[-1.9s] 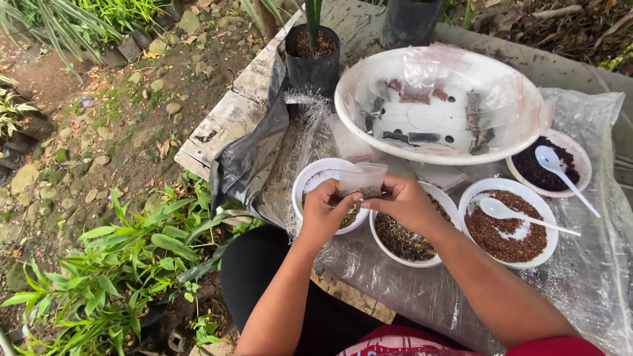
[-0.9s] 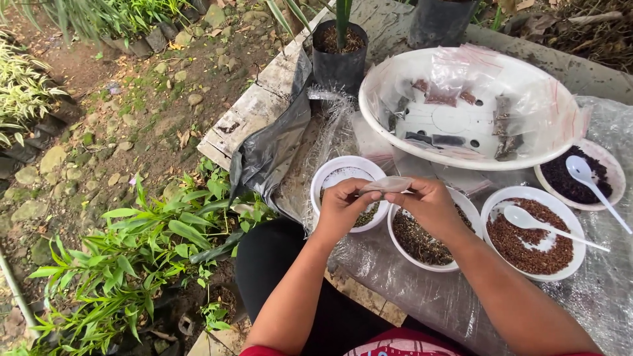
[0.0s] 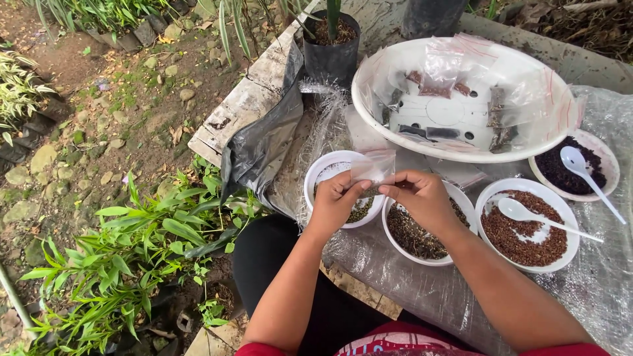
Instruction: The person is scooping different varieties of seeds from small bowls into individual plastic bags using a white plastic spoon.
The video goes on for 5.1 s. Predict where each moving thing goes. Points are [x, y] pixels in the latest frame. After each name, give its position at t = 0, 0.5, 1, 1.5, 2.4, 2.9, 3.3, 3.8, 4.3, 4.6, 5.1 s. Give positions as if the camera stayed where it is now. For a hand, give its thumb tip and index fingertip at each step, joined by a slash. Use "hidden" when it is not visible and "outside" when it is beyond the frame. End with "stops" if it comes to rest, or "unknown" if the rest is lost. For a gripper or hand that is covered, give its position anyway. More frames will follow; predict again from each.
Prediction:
small clear zip bag of seeds: [374, 168] [394, 169] [384, 110] stops
small clear zip bag: hidden hidden hidden hidden [465, 176] [412, 182] [404, 180] [413, 192] [418, 170] [419, 193] [401, 181]
left hand: [369, 181]/[372, 170] [365, 163]/[363, 139] [330, 146]/[333, 132] [339, 150]/[343, 137] [417, 191]/[428, 179] [428, 202]/[405, 152] [422, 201]/[401, 154] [427, 211]/[422, 168] [377, 184]/[388, 147] [425, 213]/[424, 171] [416, 200]/[403, 160]
right hand: [382, 190]/[383, 181] [410, 164]/[405, 158] [387, 91]/[384, 108] [444, 143]/[427, 144] [485, 190]/[468, 185] [438, 187]/[414, 171] [429, 191]/[407, 170] [423, 192]/[409, 186] [444, 188]/[435, 168] [429, 199]/[415, 180] [454, 222]/[454, 217]

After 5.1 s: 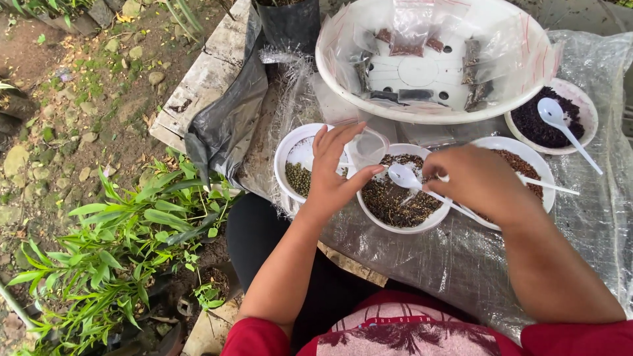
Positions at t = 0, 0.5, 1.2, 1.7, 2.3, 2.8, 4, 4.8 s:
small clear zip bag: [365, 150] [371, 153] [370, 155] [371, 168] [386, 169] [375, 154] [390, 133] [383, 133]
white plastic spoon: [421, 188] [411, 175] [410, 199] [437, 171] [415, 164] [433, 136] [403, 170] [403, 170]
left hand: [382, 169]/[365, 127] [384, 172]/[366, 128] [384, 174]/[365, 130] [386, 184]/[382, 146] [404, 186]/[397, 147] [386, 172]/[381, 135] [385, 156]/[382, 137] [386, 157]/[381, 138]
right hand: [425, 187]/[426, 183] [417, 180]/[414, 179] [413, 199]/[410, 198] [445, 174]/[438, 168] [420, 168]/[414, 164] [443, 146]/[438, 132] [399, 156]/[397, 143] [398, 159]/[397, 149]

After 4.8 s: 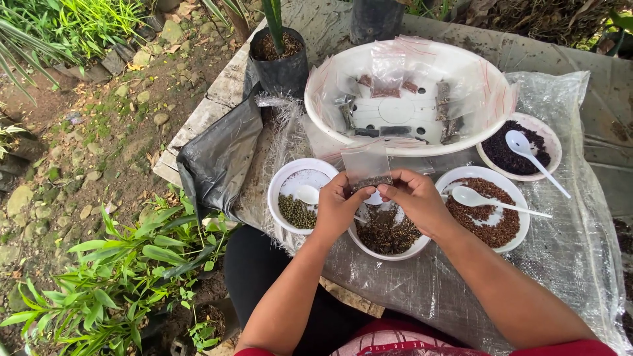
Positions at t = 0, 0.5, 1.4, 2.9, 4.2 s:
small clear zip bag: [367, 166] [376, 170] [382, 176] [406, 163] [442, 125]
left hand: [370, 188]/[365, 171] [373, 191]/[367, 176] [372, 191]/[370, 187] [357, 172]/[366, 174] [339, 167]/[352, 169]
right hand: [382, 188]/[381, 180] [378, 189]/[374, 182] [379, 193]/[379, 178] [417, 159]/[404, 155] [433, 190]/[422, 190]

